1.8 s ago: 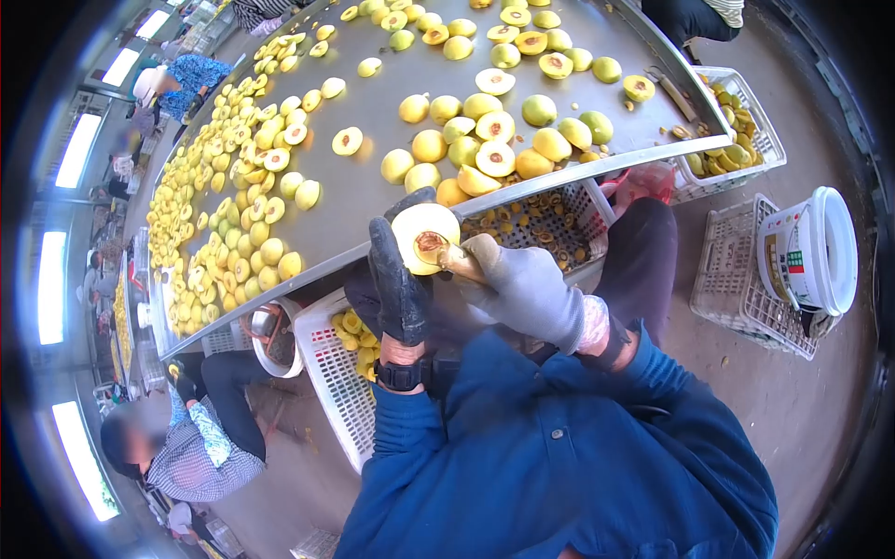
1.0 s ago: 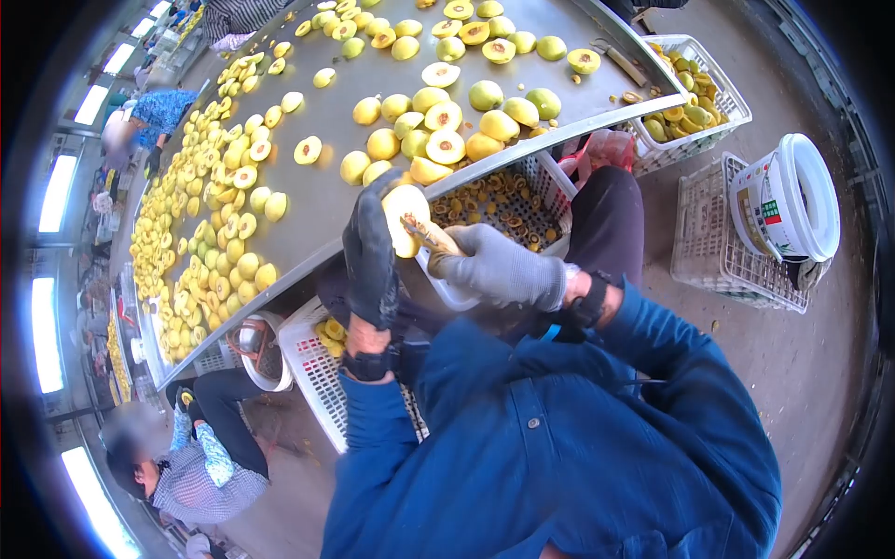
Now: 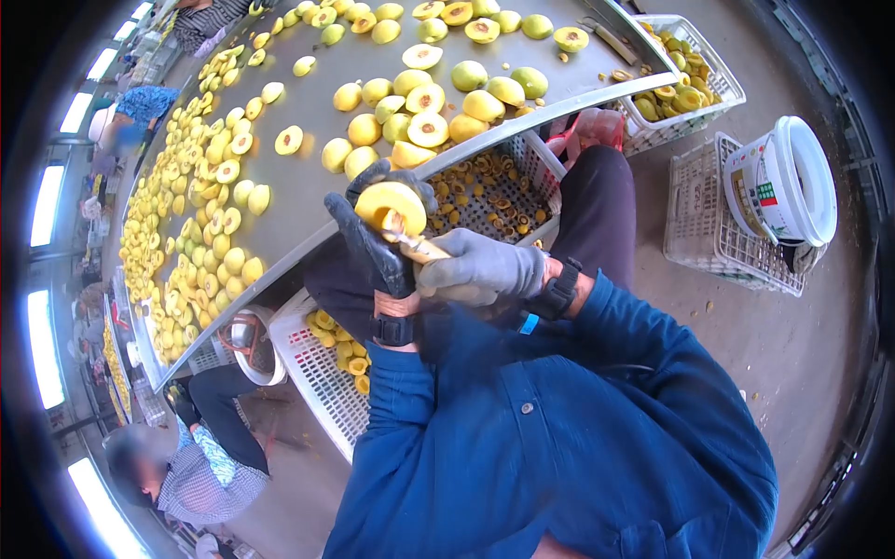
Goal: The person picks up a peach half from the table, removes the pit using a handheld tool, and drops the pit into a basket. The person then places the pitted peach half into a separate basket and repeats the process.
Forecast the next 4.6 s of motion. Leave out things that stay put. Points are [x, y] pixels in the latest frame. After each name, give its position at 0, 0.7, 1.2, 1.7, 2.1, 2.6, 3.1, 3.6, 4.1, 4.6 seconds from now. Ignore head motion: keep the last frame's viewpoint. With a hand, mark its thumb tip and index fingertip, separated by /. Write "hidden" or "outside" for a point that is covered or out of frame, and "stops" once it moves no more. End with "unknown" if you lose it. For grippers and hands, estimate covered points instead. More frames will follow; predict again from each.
wooden-handled pitting tool: [422, 250] [492, 230] [485, 237] [398, 232] [409, 232] [426, 247] [442, 243] [502, 222] [490, 239] [379, 185]
yellow peach half: [336, 155] [336, 155] [323, 163] [346, 207] [369, 209] [400, 213] [384, 199] hidden hidden hidden
yellow peach half: [288, 140] [288, 140] [288, 140] [288, 140] [288, 140] [288, 140] [288, 140] [288, 140] [296, 134] [338, 207]
left hand: [333, 207]/[382, 170] [280, 247]/[266, 240] [326, 154]/[317, 153] [295, 208]/[334, 167] [319, 204]/[356, 166] [357, 192]/[387, 155] [337, 198]/[372, 161] [263, 287]/[251, 282] [301, 131]/[289, 127] [327, 211]/[326, 178]
right hand: [429, 277]/[432, 288] [493, 243]/[502, 228] [487, 250]/[495, 236] [399, 254]/[414, 230] [412, 253]/[427, 236] [430, 284]/[427, 291] [445, 263]/[444, 254] [506, 237]/[514, 225] [493, 249]/[498, 232] [368, 208]/[365, 209]

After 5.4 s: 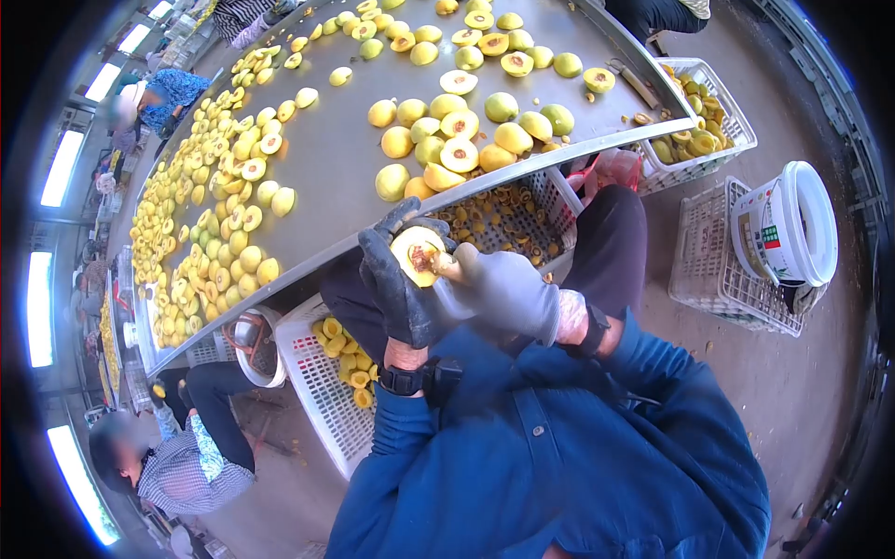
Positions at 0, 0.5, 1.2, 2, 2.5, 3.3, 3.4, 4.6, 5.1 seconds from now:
wooden-handled pitting tool: [447, 267] [455, 277] [462, 263] [523, 255] [458, 242] [440, 253] [441, 251] [440, 260] [457, 266]
yellow peach half: [418, 256] [430, 255] [433, 209] hidden hidden hidden hidden hidden hidden
yellow peach half: [392, 182] [392, 182] [392, 182] [395, 179] [374, 219] [408, 234] [412, 233] [405, 233] [435, 233]
left hand: [373, 237]/[411, 206] [388, 233]/[422, 215] [379, 200]/[429, 179] [392, 196]/[392, 162] [383, 210]/[372, 186] [349, 232]/[388, 194] [351, 240]/[393, 191] [358, 241]/[395, 203] [382, 215]/[430, 196]
right hand: [448, 285]/[455, 275] [452, 303]/[448, 304] [469, 276]/[470, 273] [523, 268]/[528, 250] [458, 264]/[468, 243] [441, 274]/[457, 258] [440, 277]/[454, 257] [438, 289]/[436, 278] [458, 292]/[467, 270]

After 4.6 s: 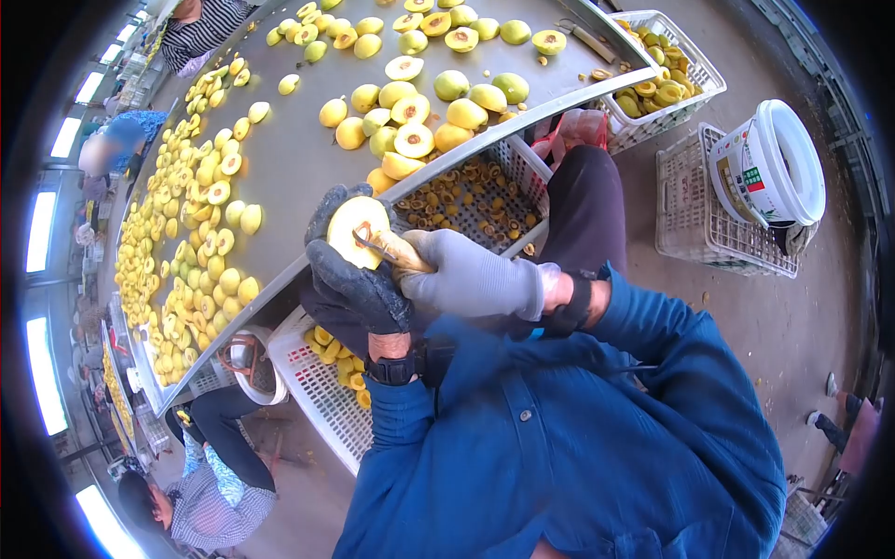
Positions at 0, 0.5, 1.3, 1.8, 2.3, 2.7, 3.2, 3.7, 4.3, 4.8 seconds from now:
wooden-handled pitting tool: [399, 252] [418, 254] [478, 216] [482, 233] [466, 219] [410, 216] [418, 234] [427, 250] [418, 243] [414, 260]
yellow peach half: [358, 231] [388, 225] [314, 285] hidden hidden hidden hidden hidden hidden hidden
yellow peach half: [380, 180] [380, 180] [380, 180] [376, 178] [348, 163] [366, 202] [382, 212] [395, 227] [387, 219] [373, 224]
left hand: [308, 248]/[343, 202] [327, 218]/[377, 188] [278, 298]/[297, 264] [372, 183]/[357, 163] [340, 160]/[349, 152] [332, 195]/[359, 167] [347, 200]/[374, 177] [349, 205]/[394, 192] [327, 212]/[380, 191] [325, 229]/[364, 200]
right hand: [400, 282]/[397, 271] [424, 282]/[430, 258] [479, 230]/[482, 219] [487, 247]/[493, 235] [463, 239]/[468, 221] [411, 241]/[425, 218] [422, 260]/[426, 241] [434, 273]/[430, 268] [425, 277]/[436, 289] [419, 279]/[420, 258]

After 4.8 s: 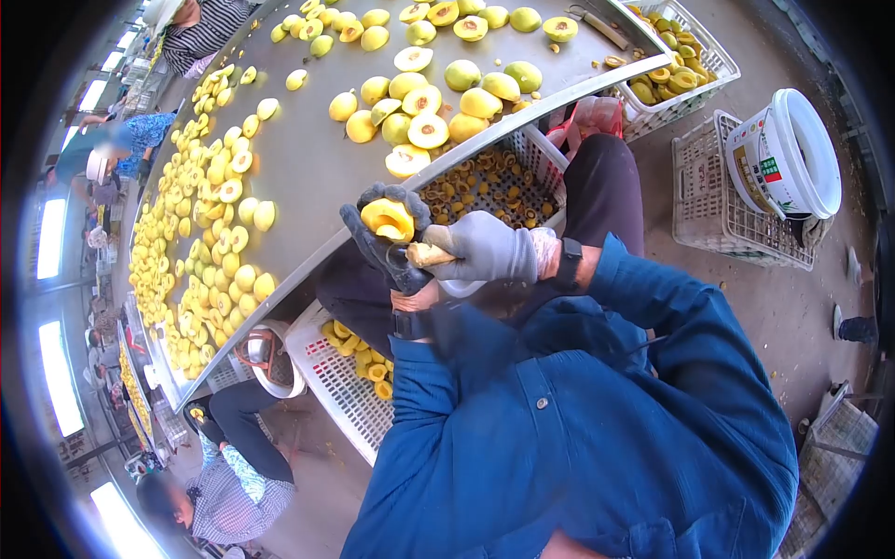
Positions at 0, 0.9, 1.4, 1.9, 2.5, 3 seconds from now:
wooden-handled pitting tool: [431, 254] [501, 200] [504, 230] [483, 158] [446, 233] [439, 238]
yellow peach half: [407, 161] [407, 161] [402, 160] [461, 193] [401, 226] [394, 225]
left hand: [339, 226]/[378, 195] [291, 297]/[288, 291] [399, 155]/[387, 146] [431, 199]/[411, 169] [356, 227]/[384, 186] [341, 229]/[387, 196]
right hand: [436, 273]/[437, 252] [496, 214]/[500, 193] [506, 240]/[517, 234] [459, 169]/[458, 169] [445, 256]/[463, 234] [441, 261]/[457, 243]

